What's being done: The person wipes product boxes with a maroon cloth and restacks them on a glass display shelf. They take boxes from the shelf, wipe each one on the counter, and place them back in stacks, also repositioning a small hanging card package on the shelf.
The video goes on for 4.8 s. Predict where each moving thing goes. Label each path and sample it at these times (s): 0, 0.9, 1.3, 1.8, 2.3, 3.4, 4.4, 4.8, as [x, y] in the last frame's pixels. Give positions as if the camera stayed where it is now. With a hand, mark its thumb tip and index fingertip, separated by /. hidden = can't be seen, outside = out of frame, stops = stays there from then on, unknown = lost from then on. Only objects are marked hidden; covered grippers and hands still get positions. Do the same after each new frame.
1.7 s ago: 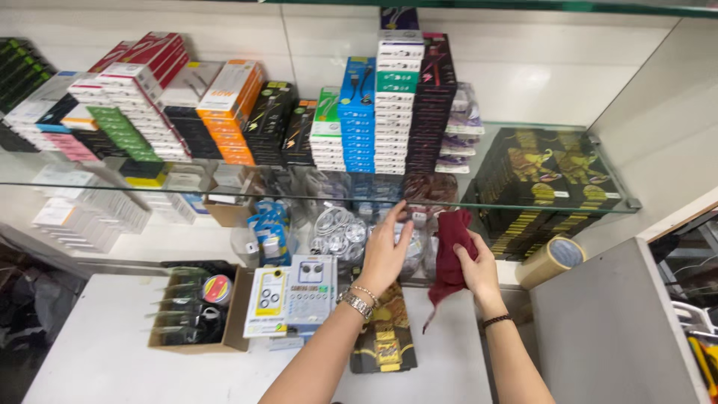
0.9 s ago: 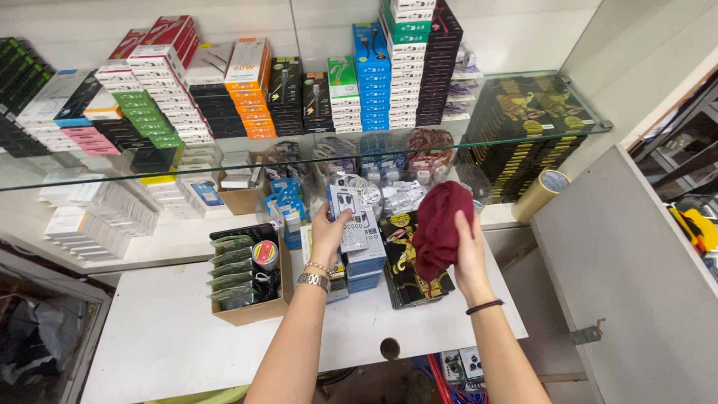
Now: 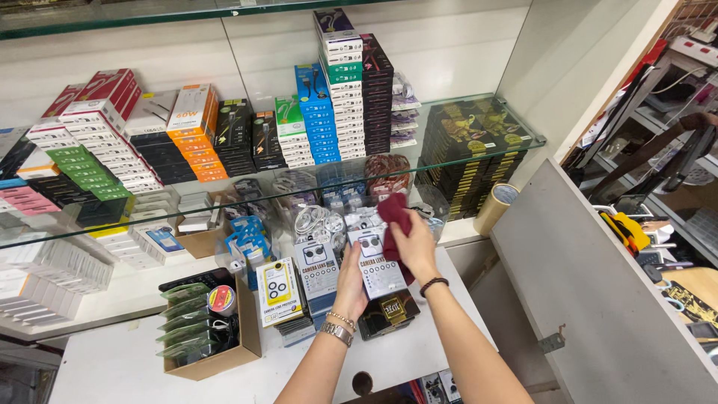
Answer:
maroon cloth: [394, 222] [423, 229] [402, 229] [421, 243] [432, 277] hidden hidden hidden
white and blue camera lens box: [377, 260] [393, 243] [392, 237] [360, 234] [356, 239] [500, 114] [501, 103] [506, 100]
left hand: [354, 241]/[356, 232] [391, 252]/[388, 235] [392, 240]/[391, 224] [340, 228]/[336, 217] [334, 234]/[344, 229] [482, 165]/[482, 150] [477, 171]/[484, 148] [477, 171]/[483, 149]
right hand: [387, 223]/[398, 208] [412, 214]/[419, 208] [420, 210]/[420, 207] [406, 242]/[418, 229] [430, 267]/[444, 260] [505, 123]/[518, 121] [492, 124]/[502, 114] [485, 121]/[499, 108]

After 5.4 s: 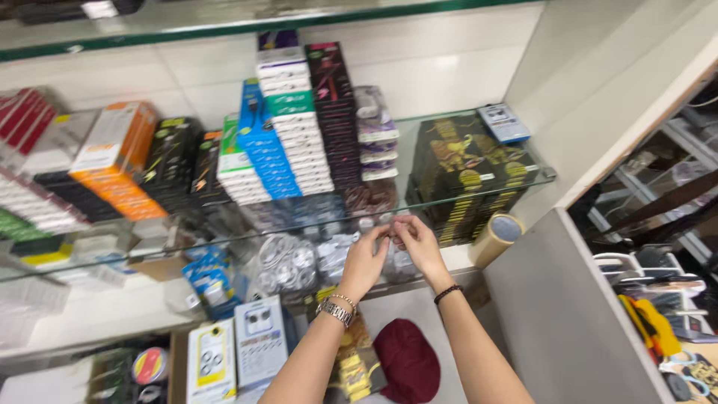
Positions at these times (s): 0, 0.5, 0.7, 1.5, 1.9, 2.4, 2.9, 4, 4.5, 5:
maroon cloth: [406, 359] [406, 359] [406, 359] [397, 370] [400, 315] [388, 303] [352, 279] [400, 339] stops
white and blue camera lens box: [504, 122] [504, 122] [504, 122] [504, 122] [504, 122] [504, 122] [504, 122] [504, 122] [497, 133] [414, 190]
white and blue camera lens box: [260, 339] [266, 336] [270, 336] [319, 293] [344, 303] [343, 283] [362, 327] [377, 280] [383, 267] [376, 259]
left hand: [386, 240]/[386, 227] [252, 290]/[246, 285] [266, 285]/[247, 270] [315, 273]/[328, 267] [315, 272]/[350, 272] [319, 248]/[355, 250] [352, 276]/[371, 272] [370, 261]/[373, 259] [378, 248]/[381, 250] [348, 237]/[366, 238]
right hand: [398, 226]/[394, 222] [274, 321]/[296, 301] [291, 308]/[301, 295] [386, 331]/[384, 300] [411, 317]/[406, 288] [381, 303]/[388, 280] [372, 284]/[370, 259] [467, 188]/[484, 171] [465, 159]/[487, 141] [410, 216]/[430, 188]

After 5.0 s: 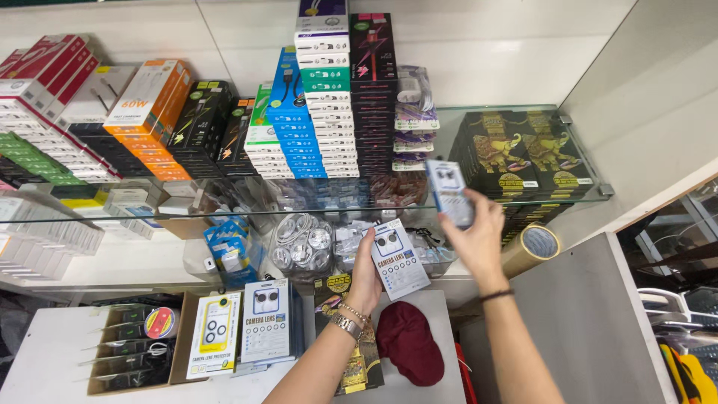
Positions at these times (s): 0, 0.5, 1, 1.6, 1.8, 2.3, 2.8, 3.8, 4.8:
maroon cloth: [409, 342] [409, 342] [409, 342] [397, 300] [322, 302] [317, 277] [311, 276] [439, 315] [370, 308]
white and blue camera lens box: [450, 193] [409, 223] [450, 183] [450, 183] [450, 183] [450, 183] [450, 183] [450, 183] hidden
white and blue camera lens box: [397, 259] [405, 256] [447, 212] [447, 212] [447, 212] [447, 212] [447, 212] [447, 212] hidden
white and blue camera lens box: [266, 320] [266, 320] [266, 320] [273, 315] [269, 282] [302, 284] [319, 248] [417, 228] [454, 182]
left hand: [370, 231]/[389, 234] [394, 211]/[383, 200] [325, 248]/[322, 235] [280, 291]/[261, 272] [275, 263]/[270, 254] [304, 263]/[316, 248] [306, 238]/[325, 228] [418, 245]/[408, 220] [317, 271]/[302, 252]
right hand: [441, 219]/[468, 192] [431, 246]/[430, 233] [463, 225]/[480, 221] [402, 294]/[408, 268] [330, 297]/[340, 259] [333, 269]/[342, 244] [327, 300]/[327, 269] [461, 270]/[462, 261] [387, 267]/[380, 263]

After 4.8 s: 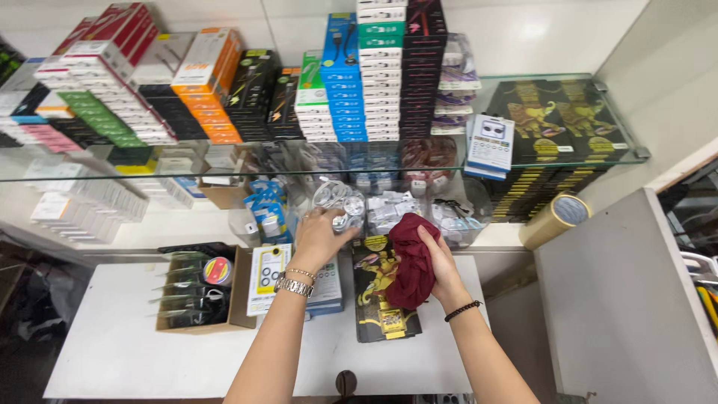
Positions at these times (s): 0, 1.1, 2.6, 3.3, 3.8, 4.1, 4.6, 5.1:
maroon cloth: [411, 260] [359, 258] [463, 271] [471, 272] [425, 250] [414, 246] [354, 253] [318, 233]
white and blue camera lens box: [323, 281] [329, 230] [451, 217] [497, 143] stops
white and blue camera lens box: hidden [316, 274] [316, 274] [316, 274] [316, 274] [316, 274] [318, 262] [314, 257]
left hand: [356, 230]/[341, 213] [318, 198]/[347, 199] [431, 216]/[425, 203] [464, 186]/[459, 182] [389, 216]/[392, 216] [342, 248]/[326, 229] [326, 238]/[320, 222] [312, 201]/[339, 199]
right hand: [424, 227]/[415, 225] [365, 270]/[361, 245] [475, 242]/[460, 238] [450, 251]/[458, 254] [435, 259]/[440, 239] [450, 216]/[434, 214] [366, 240]/[379, 223] [328, 248]/[348, 217]

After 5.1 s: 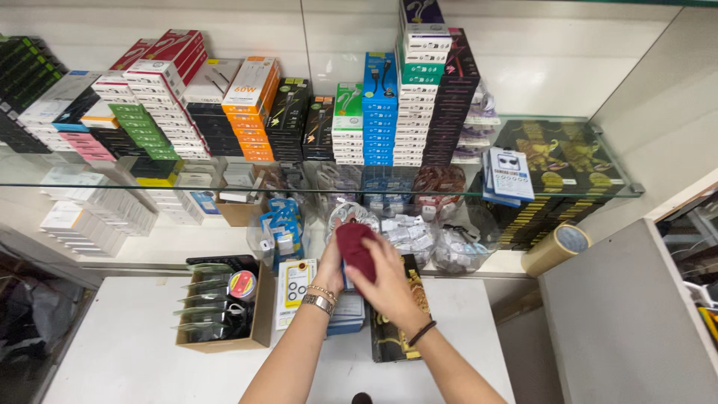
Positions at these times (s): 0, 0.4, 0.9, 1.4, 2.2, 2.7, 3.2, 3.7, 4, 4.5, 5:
maroon cloth: [356, 249] [416, 217] [403, 219] [414, 238] [503, 270] [475, 264] [403, 259] [368, 246] [412, 229] [398, 250] [409, 233]
white and blue camera lens box: [346, 273] [389, 256] [394, 263] [401, 232] [512, 173] stops
white and blue camera lens box: [349, 307] [349, 307] [349, 307] [349, 307] [349, 307] [349, 307] [347, 284] [362, 277] [378, 264] [376, 241] [404, 229]
left hand: [337, 221]/[359, 220] [379, 228]/[389, 225] [391, 217]/[401, 220] [383, 205]/[397, 206] [497, 185]/[488, 179] [420, 212]/[401, 196] [350, 283]/[336, 247] [356, 232]/[371, 220] [364, 235]/[368, 221] [364, 215]/[358, 205] [398, 216]/[378, 197]
right hand: [354, 266]/[373, 237] [404, 218]/[422, 205] [410, 215]/[422, 201] [408, 249]/[425, 235] [513, 259]/[522, 245] [487, 247]/[491, 234] [409, 245]/[412, 232] [364, 256]/[383, 235] [399, 224]/[418, 213] [393, 235]/[395, 223] [410, 223]/[391, 222]

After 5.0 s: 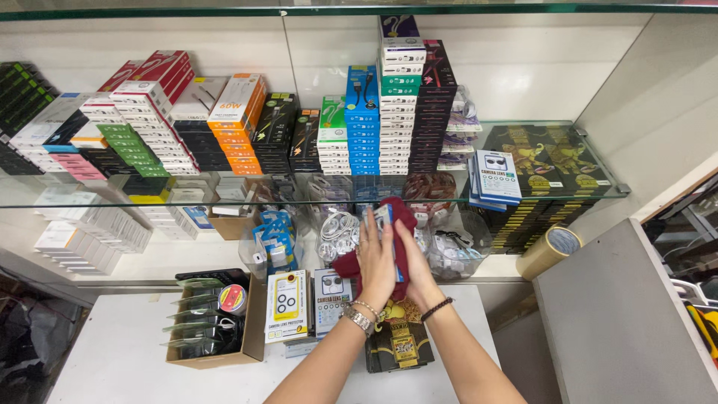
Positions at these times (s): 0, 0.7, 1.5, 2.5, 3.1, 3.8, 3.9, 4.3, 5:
maroon cloth: [395, 241] [491, 278] [416, 258] [379, 245] [421, 253] [473, 273] [475, 279] [475, 273] [404, 273]
white and blue camera lens box: [387, 238] [496, 178] [504, 174] [504, 174] [504, 174] [504, 174] [504, 174] hidden hidden
white and blue camera lens box: [332, 299] [332, 299] [332, 299] [362, 270] [400, 248] [470, 208] [491, 181] [504, 169] [504, 169]
left hand: [383, 225]/[364, 207] [496, 172]/[482, 162] [357, 277]/[328, 262] [349, 219]/[380, 223] [391, 222]/[381, 209] [451, 208]/[449, 202] [466, 180]/[464, 175] [449, 171]/[437, 165] [341, 331]/[360, 257]
right hand: [395, 232]/[377, 231] [503, 262]/[505, 251] [420, 244]/[419, 233] [366, 263]/[381, 233] [423, 231]/[402, 228] [484, 251]/[478, 243] [488, 259]/[479, 253] [487, 248]/[473, 248] [413, 247]/[402, 248]

